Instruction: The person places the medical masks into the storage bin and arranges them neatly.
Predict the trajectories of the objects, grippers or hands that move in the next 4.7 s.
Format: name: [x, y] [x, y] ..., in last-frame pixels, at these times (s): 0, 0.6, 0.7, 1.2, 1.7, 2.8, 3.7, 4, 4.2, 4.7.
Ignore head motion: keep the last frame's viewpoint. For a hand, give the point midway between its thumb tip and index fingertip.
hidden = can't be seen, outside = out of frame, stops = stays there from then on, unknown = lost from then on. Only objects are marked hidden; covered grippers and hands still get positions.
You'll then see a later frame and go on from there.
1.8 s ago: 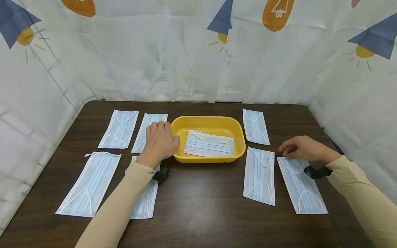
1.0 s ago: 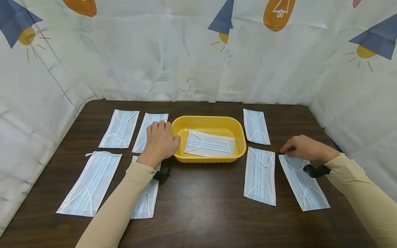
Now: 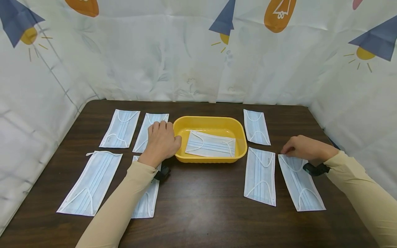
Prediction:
light blue medical mask: [300, 182] [297, 182] [297, 181] [295, 181] [291, 179] [284, 174] [275, 163] [271, 158] [269, 155] [262, 149]
right hand: [281, 156] [281, 156] [281, 156] [282, 155] [278, 153] [279, 147] [278, 139] [276, 137] [276, 136] [273, 133]

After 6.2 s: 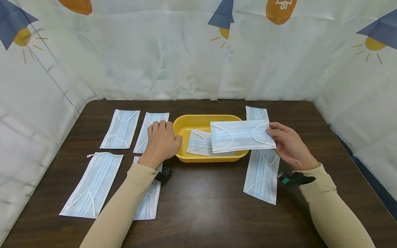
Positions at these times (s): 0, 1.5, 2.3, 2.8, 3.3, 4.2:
light blue medical mask: [243, 136] [221, 133] [212, 136] [208, 139] [208, 142] [208, 142]
right hand: [263, 128] [240, 125] [228, 127] [224, 128] [228, 129] [252, 124]

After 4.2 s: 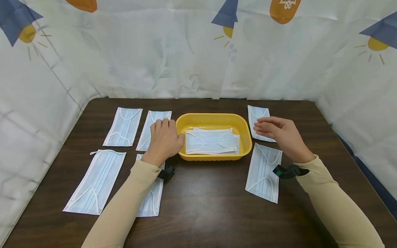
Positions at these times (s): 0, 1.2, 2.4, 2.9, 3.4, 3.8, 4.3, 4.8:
right hand: [255, 123] [259, 134] [258, 146] [257, 148] [258, 148] [259, 150] [261, 152] [261, 155]

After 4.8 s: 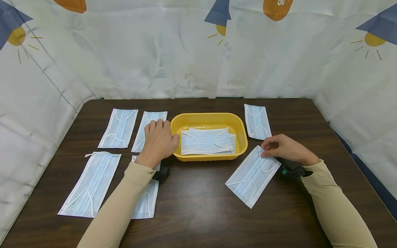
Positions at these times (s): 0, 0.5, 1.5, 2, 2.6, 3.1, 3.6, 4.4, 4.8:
light blue medical mask: [254, 176] [252, 175] [251, 170] [252, 169] [252, 168] [252, 169] [250, 167] [245, 157] [244, 151]
right hand: [258, 154] [259, 153] [260, 149] [261, 148] [261, 146] [261, 147] [261, 146] [262, 140] [262, 135]

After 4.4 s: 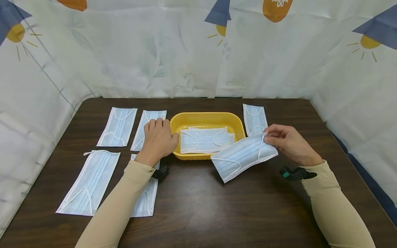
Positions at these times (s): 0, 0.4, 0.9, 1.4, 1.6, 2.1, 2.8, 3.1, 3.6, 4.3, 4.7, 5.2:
light blue medical mask: [244, 156] [243, 150] [239, 141] [237, 137] [234, 135] [227, 131] [213, 130] [211, 130] [207, 129] [204, 133] [206, 134] [207, 137]
right hand: [260, 139] [260, 135] [259, 130] [257, 127] [255, 125] [247, 122] [233, 120] [231, 121] [226, 119] [220, 121] [221, 118] [227, 117]

